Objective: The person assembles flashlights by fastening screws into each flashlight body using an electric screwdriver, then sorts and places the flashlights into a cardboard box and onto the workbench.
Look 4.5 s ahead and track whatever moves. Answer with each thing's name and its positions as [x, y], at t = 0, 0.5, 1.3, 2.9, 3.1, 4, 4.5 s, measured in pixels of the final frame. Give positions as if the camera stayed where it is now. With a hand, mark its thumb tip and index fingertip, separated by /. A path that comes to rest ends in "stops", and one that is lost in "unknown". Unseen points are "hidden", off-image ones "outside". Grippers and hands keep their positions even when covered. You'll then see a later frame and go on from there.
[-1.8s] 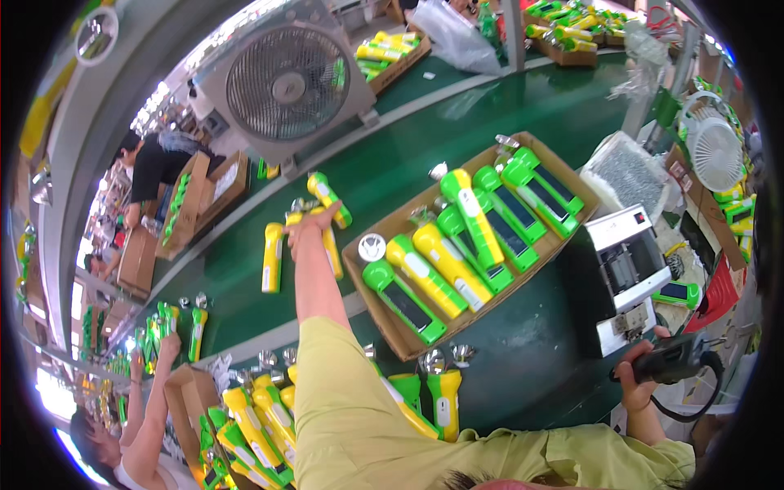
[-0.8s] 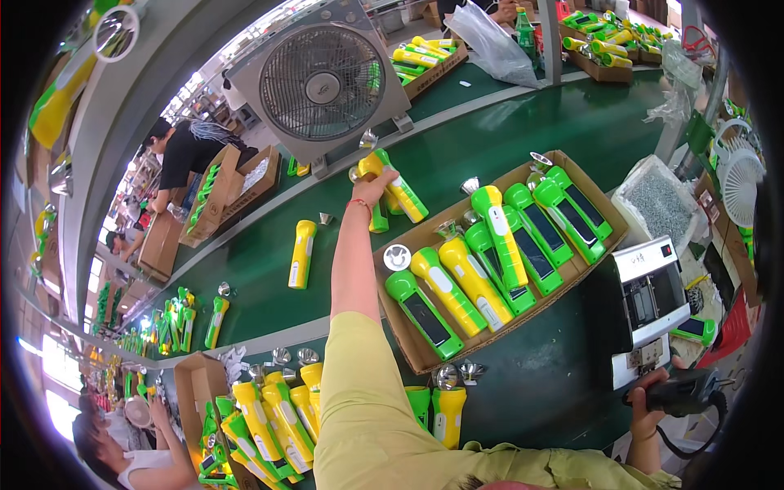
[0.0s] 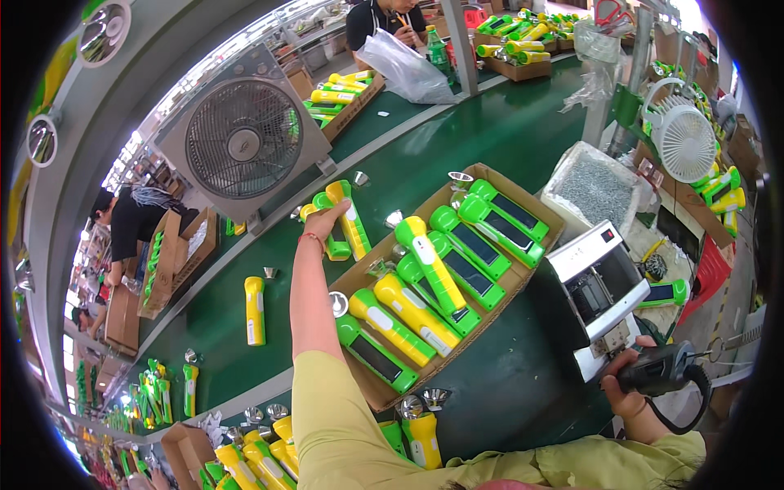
black electric screwdriver: [654, 370] [656, 351] [641, 348] [644, 376] [652, 384] [674, 271] [669, 313]
bunch of yellow-green flashlights: [337, 224] [256, 242] [248, 482] hidden hidden hidden hidden
yellow-green flashlight: [255, 310] [255, 310] [255, 310] [263, 300] [220, 303] [543, 425] [551, 418]
left hand: [347, 203]/[339, 207] [266, 220]/[261, 219] [269, 475]/[250, 469] [274, 314]/[257, 301] [216, 316]/[197, 308] [576, 417]/[569, 393] [585, 409]/[576, 388]
right hand: [597, 384]/[608, 361] [600, 375]/[603, 351] [599, 383]/[623, 336] [588, 391]/[620, 343] [589, 399]/[614, 364] [630, 317]/[652, 288] [626, 360]/[648, 311]

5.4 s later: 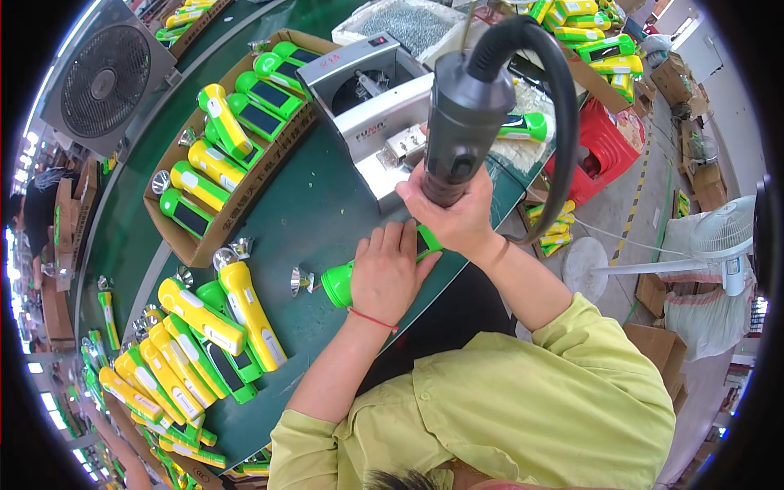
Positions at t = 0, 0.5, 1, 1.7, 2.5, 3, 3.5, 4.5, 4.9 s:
black electric screwdriver: [462, 129] [516, 47] [486, 66] [502, 56] [440, 44] [443, 92] [420, 130] [510, 87] [477, 143]
yellow-green flashlight: [382, 265] [395, 248] [412, 244] [420, 238] [421, 236] [420, 241] [426, 231] [410, 226] [407, 230]
left hand: [434, 255]/[409, 233] [438, 260]/[419, 232] [413, 273]/[392, 238] [416, 267]/[398, 236] [415, 268]/[394, 235] [415, 269]/[392, 238] [417, 267]/[392, 237] [398, 260]/[381, 226] [401, 262]/[385, 227]
right hand: [399, 191]/[421, 139] [424, 97]/[472, 32] [392, 127]/[423, 50] [401, 126]/[428, 75] [387, 106]/[410, 65] [376, 158]/[401, 101] [363, 199]/[397, 126] [402, 159]/[431, 119] [385, 213]/[417, 148]

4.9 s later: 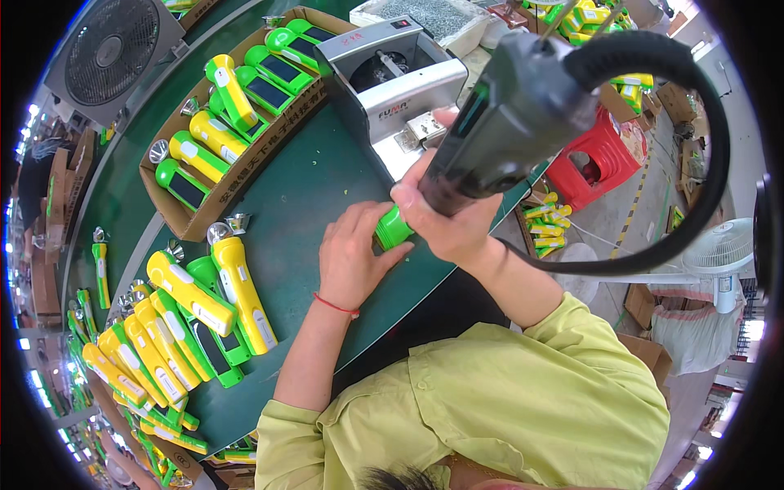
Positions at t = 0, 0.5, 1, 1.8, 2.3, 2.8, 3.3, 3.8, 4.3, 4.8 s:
black electric screwdriver: [502, 129] [500, 209] [599, 58] [526, 117] [513, 162] [569, 140] [539, 182] [546, 150] [562, 50] [447, 21]
yellow-green flashlight: [414, 214] [407, 222] [377, 227] [378, 229] [378, 229] [186, 153] [168, 188] stops
yellow-green flashlight: [102, 273] [102, 273] [102, 273] [102, 273] [102, 273] [102, 273] [112, 244] [86, 216] [344, 255] [378, 239]
left hand: [404, 247]/[391, 209] [402, 248]/[390, 209] [366, 258]/[349, 214] [407, 230]/[401, 200] [411, 238]/[403, 200] [230, 179]/[242, 162] [116, 284]/[99, 280] [95, 212]/[80, 222] [392, 253]/[395, 210] [424, 251]/[402, 210]
right hand: [400, 191]/[440, 127] [401, 219]/[431, 170] [485, 83]/[522, 50] [432, 164]/[465, 123] [432, 184]/[473, 127] [470, 185]/[521, 97] [446, 213]/[490, 143] [447, 177]/[497, 101] [468, 82]/[508, 49] [397, 64]/[424, 23]

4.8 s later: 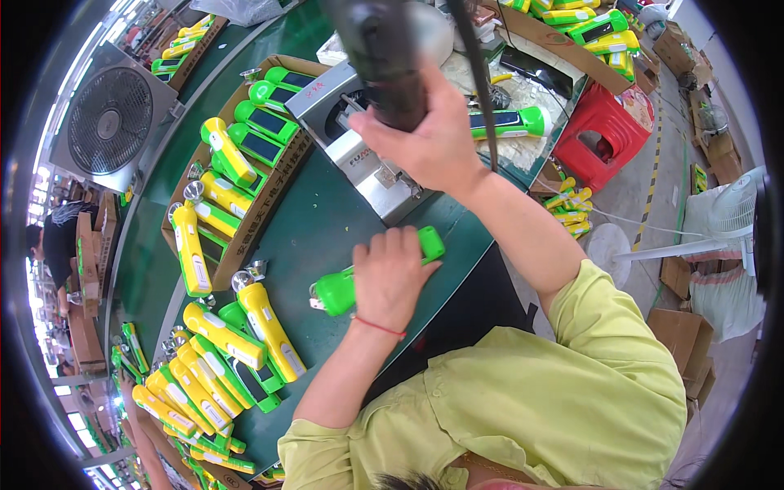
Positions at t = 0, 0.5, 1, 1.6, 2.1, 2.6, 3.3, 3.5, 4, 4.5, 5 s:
black electric screwdriver: [385, 55] [467, 90] [419, 122] [427, 140] [479, 54] [430, 108] [409, 158] [414, 132] [502, 56] [500, 97] [472, 170]
yellow-green flashlight: [377, 271] [386, 276] [386, 278] [386, 274] [422, 245] [420, 246] [433, 235] [434, 231] [413, 230] [405, 237] [400, 246]
left hand: [430, 270]/[403, 236] [433, 263]/[404, 238] [435, 263]/[404, 243] [379, 307]/[358, 272] [417, 275]/[387, 235] [419, 272]/[397, 243] [424, 271]/[399, 241] [421, 271]/[400, 239] [397, 275]/[377, 242] [399, 269]/[381, 237] [408, 270]/[389, 233]
right hand: [348, 115]/[364, 64] [395, 150]/[417, 105] [378, 201]/[393, 155] [386, 209]/[397, 159] [376, 136]/[389, 83] [369, 189]/[383, 129] [365, 233]/[370, 176] [368, 219]/[377, 164] [376, 143]/[388, 90] [376, 201]/[386, 144] [375, 249]/[380, 198]

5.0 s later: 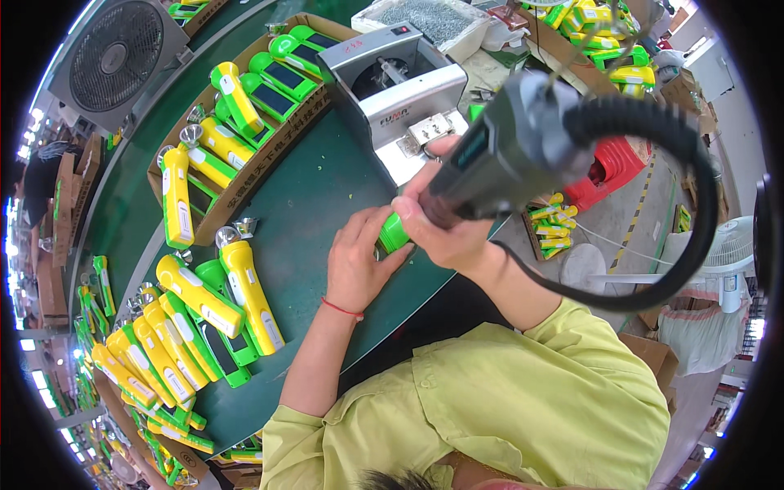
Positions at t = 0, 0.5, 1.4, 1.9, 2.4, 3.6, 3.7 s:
black electric screwdriver: [502, 153] [467, 197] [559, 101] [549, 155] [522, 142] [580, 65] [567, 59]
yellow-green flashlight: [414, 218] [411, 234] [406, 214] [396, 215] [386, 220] [217, 140] [217, 140]
yellow-green flashlight: [251, 296] [251, 296] [251, 296] [251, 296] [251, 296] [320, 299] [337, 291]
left hand: [405, 251]/[392, 210] [400, 245]/[393, 209] [378, 250]/[370, 214] [382, 253]/[374, 214] [395, 250]/[385, 218] [336, 322]/[343, 293] [360, 312]/[365, 278]
right hand: [390, 217]/[405, 165] [390, 225]/[406, 175] [427, 161]/[444, 115] [423, 209]/[435, 166] [430, 220]/[438, 171] [431, 126]/[450, 81] [418, 118]/[438, 74]

